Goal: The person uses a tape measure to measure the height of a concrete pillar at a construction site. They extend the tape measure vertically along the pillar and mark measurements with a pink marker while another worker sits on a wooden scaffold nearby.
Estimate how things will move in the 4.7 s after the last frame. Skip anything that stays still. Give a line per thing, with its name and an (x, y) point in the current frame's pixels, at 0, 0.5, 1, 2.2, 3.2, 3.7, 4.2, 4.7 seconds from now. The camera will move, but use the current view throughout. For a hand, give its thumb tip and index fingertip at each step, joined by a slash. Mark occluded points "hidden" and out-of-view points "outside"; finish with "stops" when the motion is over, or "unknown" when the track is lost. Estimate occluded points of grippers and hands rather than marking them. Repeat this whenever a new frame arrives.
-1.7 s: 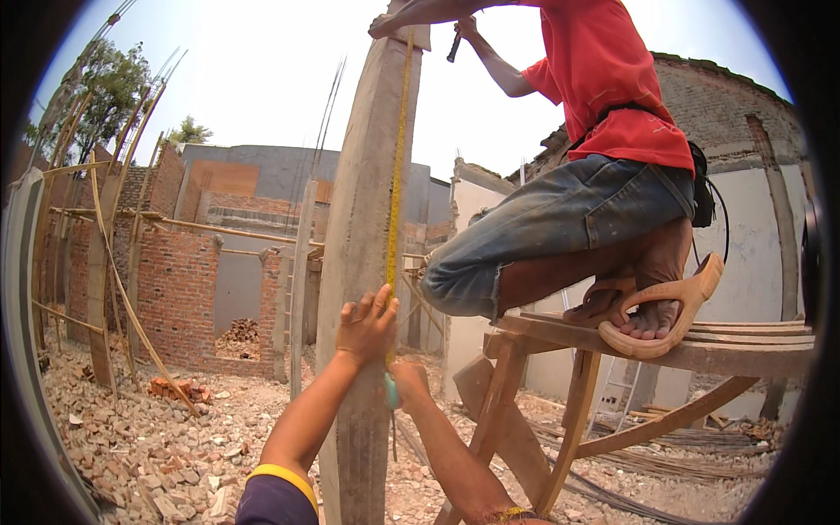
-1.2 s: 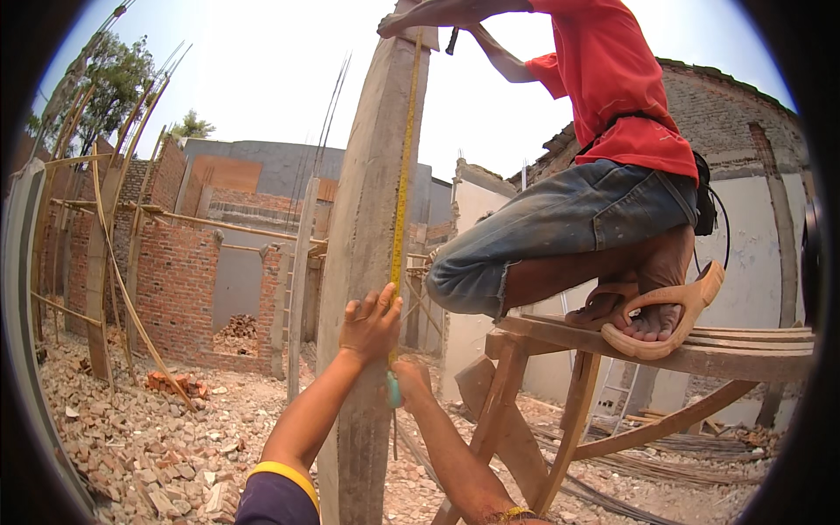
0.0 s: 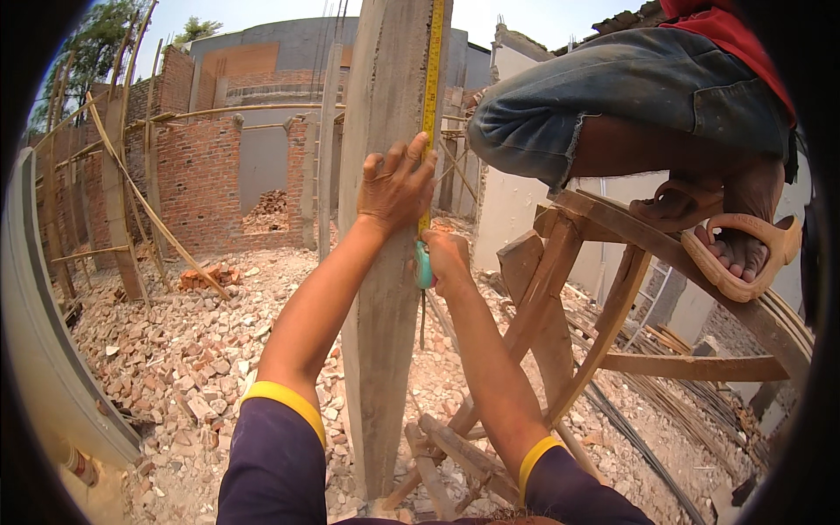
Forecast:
teal and pink tape measure with yellow blade: (424, 264) (423, 265) (422, 266) (397, 381) (418, 502) outside outside outside
left hand: (427, 183)/(430, 159) (427, 182)/(429, 158) (425, 184)/(429, 159) (412, 189)/(399, 171) (400, 461)/(396, 470) (379, 512)/(382, 520) outside outside
right hand: (422, 232)/(416, 239) (421, 233)/(415, 240) (420, 234)/(414, 241) (396, 352)/(387, 357) (416, 482)/(414, 491) (398, 511)/outside outside outside

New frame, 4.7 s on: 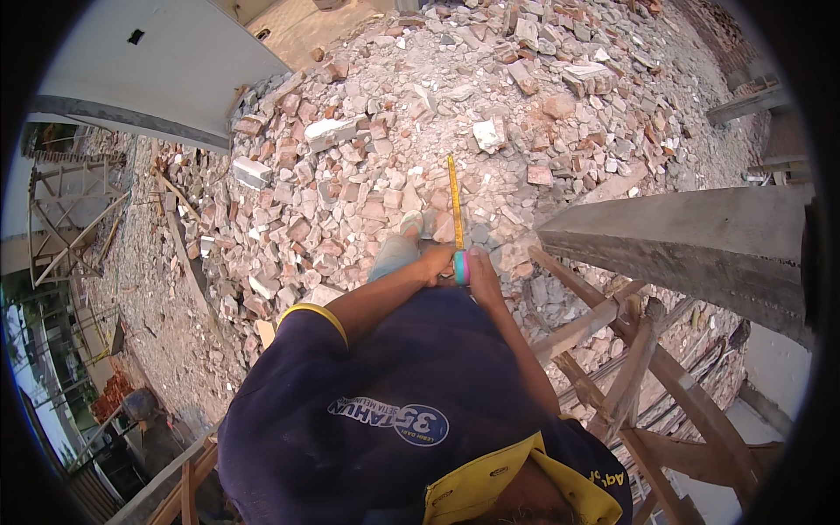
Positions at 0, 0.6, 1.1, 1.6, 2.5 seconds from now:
teal and pink tape measure with yellow blade: (462, 266) (432, 251) (483, 186) (475, 183) (463, 181)
left hand: (460, 250)/(465, 255) (441, 237)/(447, 246) (468, 205)/(467, 216) (467, 212)/(469, 223) (439, 198)/(438, 215)
right hand: (475, 251)/(466, 253) (454, 243)/(458, 234) (543, 384)/(557, 398) (548, 492)/(553, 509) (568, 505)/(563, 516)

